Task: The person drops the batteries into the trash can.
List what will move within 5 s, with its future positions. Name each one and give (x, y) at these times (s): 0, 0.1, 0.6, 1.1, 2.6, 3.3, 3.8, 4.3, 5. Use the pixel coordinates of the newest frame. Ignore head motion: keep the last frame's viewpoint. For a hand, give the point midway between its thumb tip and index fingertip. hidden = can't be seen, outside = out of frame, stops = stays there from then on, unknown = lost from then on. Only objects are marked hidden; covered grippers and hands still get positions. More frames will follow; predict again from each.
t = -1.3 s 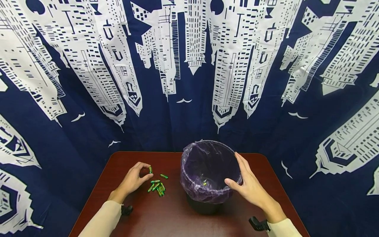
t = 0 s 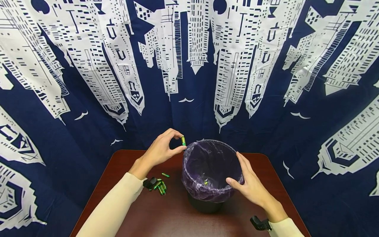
green and gold battery: (184, 142) (186, 140) (200, 135) (215, 136) (209, 185) stops
left hand: (188, 143) (191, 142) (205, 138) (220, 138) (227, 145) (221, 144) (212, 144) (195, 146) (168, 158)

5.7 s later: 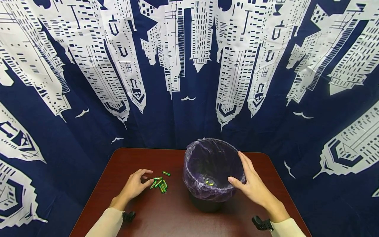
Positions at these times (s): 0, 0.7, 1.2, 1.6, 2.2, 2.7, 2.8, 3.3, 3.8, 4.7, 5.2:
green and gold battery: (153, 184) (153, 184) (153, 184) (153, 184) (152, 184) (151, 180) (151, 179) (151, 172) (155, 165) (165, 153) (176, 144)
left hand: (157, 176) (157, 185) (156, 187) (155, 187) (154, 186) (153, 183) (152, 181) (153, 174) (157, 167) (167, 155) (178, 147)

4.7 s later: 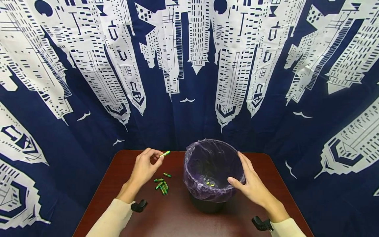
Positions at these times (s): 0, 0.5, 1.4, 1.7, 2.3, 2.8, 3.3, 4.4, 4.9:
green and gold battery: (165, 154) (176, 145) (206, 135) (215, 137) (221, 140) (207, 181) stops
left hand: (167, 156) (177, 148) (205, 137) (215, 139) (220, 141) (220, 140) (215, 141) (191, 147) (174, 157)

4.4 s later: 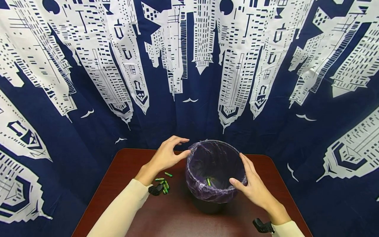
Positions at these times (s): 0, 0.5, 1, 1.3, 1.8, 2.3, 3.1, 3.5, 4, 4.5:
green and gold battery: (160, 179) (160, 179) (160, 179) (160, 179) (160, 179) (160, 179) (159, 179) (158, 177) (155, 176) (154, 171)
left hand: (194, 146) (176, 157) (167, 166) (164, 171) (161, 176) (162, 180) (162, 180) (160, 179) (157, 178) (157, 173)

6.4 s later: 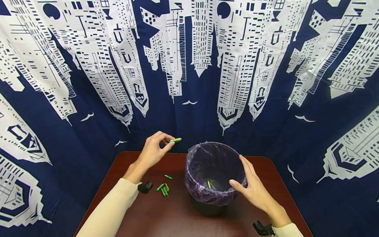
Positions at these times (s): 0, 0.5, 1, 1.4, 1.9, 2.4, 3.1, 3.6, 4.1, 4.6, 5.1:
green and gold battery: (176, 140) (191, 137) (205, 135) (214, 137) (220, 138) (222, 188) hidden hidden hidden hidden hidden
left hand: (178, 142) (193, 138) (207, 137) (215, 139) (222, 139) (221, 139) (213, 140) (206, 141) (196, 145) (184, 148) (174, 157)

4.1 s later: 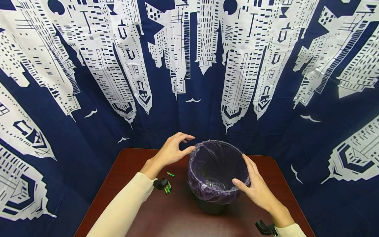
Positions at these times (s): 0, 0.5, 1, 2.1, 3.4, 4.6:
green and gold battery: (163, 185) (163, 185) (163, 185) (163, 185) (160, 181) (158, 175)
left hand: (199, 144) (187, 147) (177, 155) (169, 180) (165, 183) (161, 177)

